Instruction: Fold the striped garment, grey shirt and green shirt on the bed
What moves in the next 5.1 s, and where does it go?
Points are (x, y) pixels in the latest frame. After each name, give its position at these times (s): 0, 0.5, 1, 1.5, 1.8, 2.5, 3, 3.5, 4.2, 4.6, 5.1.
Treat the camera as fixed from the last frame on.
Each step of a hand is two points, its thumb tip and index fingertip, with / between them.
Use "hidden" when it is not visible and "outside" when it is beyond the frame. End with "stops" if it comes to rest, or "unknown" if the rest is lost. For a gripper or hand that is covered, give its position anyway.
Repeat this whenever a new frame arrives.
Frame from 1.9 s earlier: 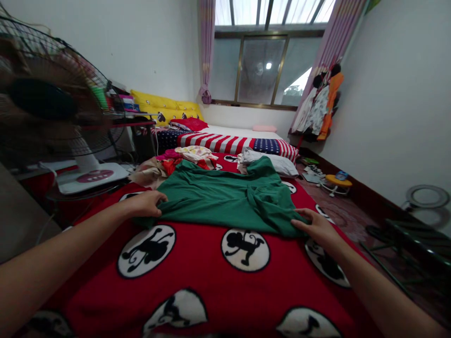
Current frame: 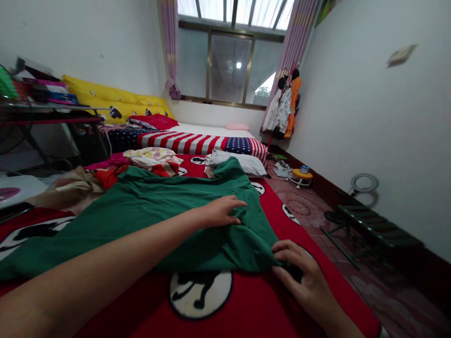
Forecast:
green T-shirt: (169, 208) (179, 200) (181, 198) (183, 198) (182, 205) (184, 207) (182, 206) (180, 213) (189, 212) (185, 205) (188, 205)
left hand: (238, 222)/(247, 209) (235, 205)/(234, 199) (239, 204)/(230, 202) (244, 202)/(241, 198) (246, 206)/(248, 198) (187, 227)/(184, 228) (186, 227)/(184, 228) (111, 241)/(108, 242) (141, 211)/(143, 206) (96, 200)/(93, 205) (95, 218)/(91, 219)
right hand: (274, 265)/(275, 263) (273, 270)/(269, 262) (273, 261)/(269, 254) (276, 257)/(276, 247) (282, 254)/(274, 252) (271, 239)/(267, 239) (251, 209)/(252, 204) (225, 208)/(230, 196) (242, 204)/(247, 202) (202, 225)/(201, 223) (195, 238)/(190, 235)

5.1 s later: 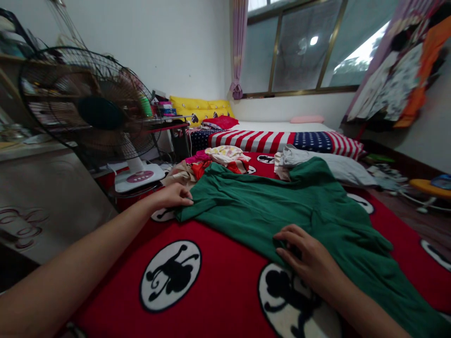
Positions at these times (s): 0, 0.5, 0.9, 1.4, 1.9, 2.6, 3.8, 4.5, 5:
green T-shirt: (269, 208) (271, 208) (271, 210) (268, 212) (274, 212) (269, 212) (262, 213) (254, 211) (249, 214)
left hand: (195, 202)/(191, 202) (191, 188)/(188, 186) (187, 213)/(191, 211) (184, 214)/(187, 216) (199, 197)/(200, 187) (203, 194)/(199, 193) (224, 230)/(230, 209) (357, 291)/(367, 266) (377, 330)/(387, 294)
right hand: (279, 247)/(272, 241) (277, 257)/(271, 246) (281, 257)/(273, 258) (277, 269)/(274, 271) (280, 252)/(274, 253) (283, 239)/(279, 224) (275, 274)/(273, 276) (380, 228)/(382, 237) (359, 233)/(365, 234)

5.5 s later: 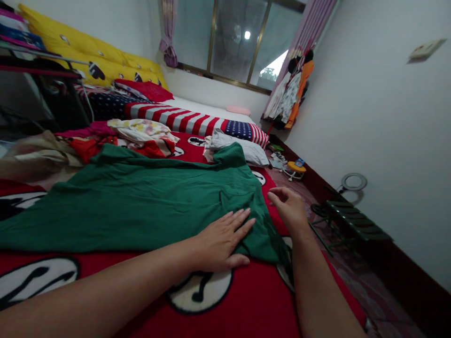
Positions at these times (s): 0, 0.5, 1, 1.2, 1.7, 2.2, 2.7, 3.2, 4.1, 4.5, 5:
green T-shirt: (163, 199) (158, 201) (160, 203) (159, 204) (161, 201) (166, 204) (164, 205) (157, 204) (171, 213) (175, 216) (175, 212)
left hand: (248, 264)/(255, 221) (242, 260)/(246, 232) (236, 247)/(233, 251) (234, 249)/(230, 253) (239, 244)/(243, 221) (234, 237)/(237, 211) (234, 236)/(236, 211) (233, 237)/(236, 211) (234, 254)/(228, 230) (165, 187)/(173, 186) (107, 151)/(116, 148)
right hand: (268, 192)/(267, 193) (276, 237)/(284, 242) (289, 251)/(296, 259) (294, 256)/(303, 265) (271, 240)/(273, 240) (240, 160)/(244, 152) (240, 152)/(246, 154) (244, 168)/(247, 168) (212, 203)/(217, 208) (213, 208)/(216, 211) (225, 222)/(215, 213)

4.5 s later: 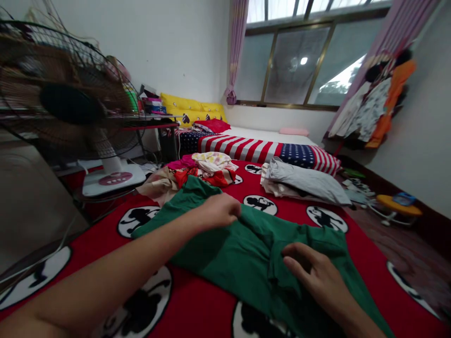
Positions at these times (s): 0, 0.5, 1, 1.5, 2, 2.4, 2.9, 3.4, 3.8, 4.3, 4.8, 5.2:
green T-shirt: (240, 252) (238, 246) (239, 247) (240, 248) (248, 249) (247, 253) (247, 252) (247, 254) (249, 253) (228, 244) (220, 239) (218, 238)
left hand: (233, 220)/(239, 219) (193, 181)/(198, 178) unknown
right hand: (282, 257)/(283, 258) (296, 279)/(280, 261) (300, 267)/(290, 264) (308, 258)/(303, 256) (328, 263)/(332, 267) (295, 280)/(292, 266) (287, 262)/(278, 258) (302, 266)/(292, 259) (291, 261)/(286, 257) (344, 249)/(348, 263) (341, 240)/(341, 236) (355, 247)/(350, 237)

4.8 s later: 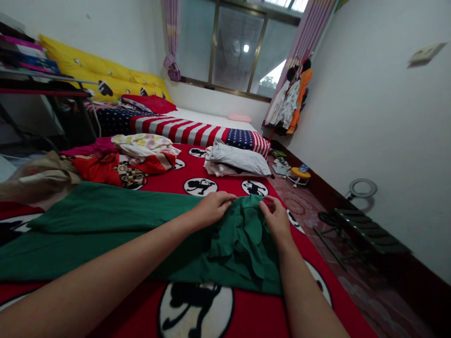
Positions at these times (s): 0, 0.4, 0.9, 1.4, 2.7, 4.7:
green T-shirt: (151, 230) (152, 229) (152, 237) (151, 236) (150, 235) (187, 239)
left hand: (230, 203)/(237, 203) (221, 199)/(225, 199) (216, 194)/(218, 197) (214, 195)/(216, 197) (221, 247)/(223, 235) (131, 192)/(132, 192)

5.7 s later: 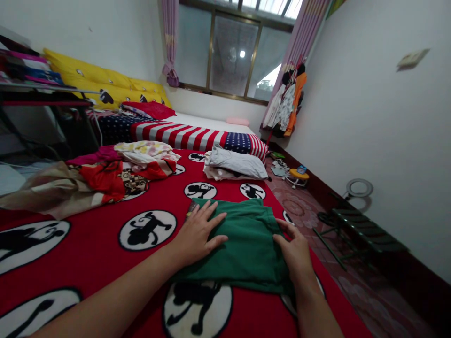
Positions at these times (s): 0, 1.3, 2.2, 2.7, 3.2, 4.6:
green T-shirt: (238, 244) (229, 240) (231, 235) (233, 229) (222, 195) (230, 222)
left hand: (227, 238)/(227, 215) (227, 247)/(226, 212) (211, 199)/(212, 198) (196, 194)/(198, 193) (157, 175)/(179, 185) (217, 195)/(217, 187)
right hand: (276, 235)/(274, 220) (231, 213)/(231, 198) (201, 230)/(208, 224) (228, 196)/(230, 188) unknown

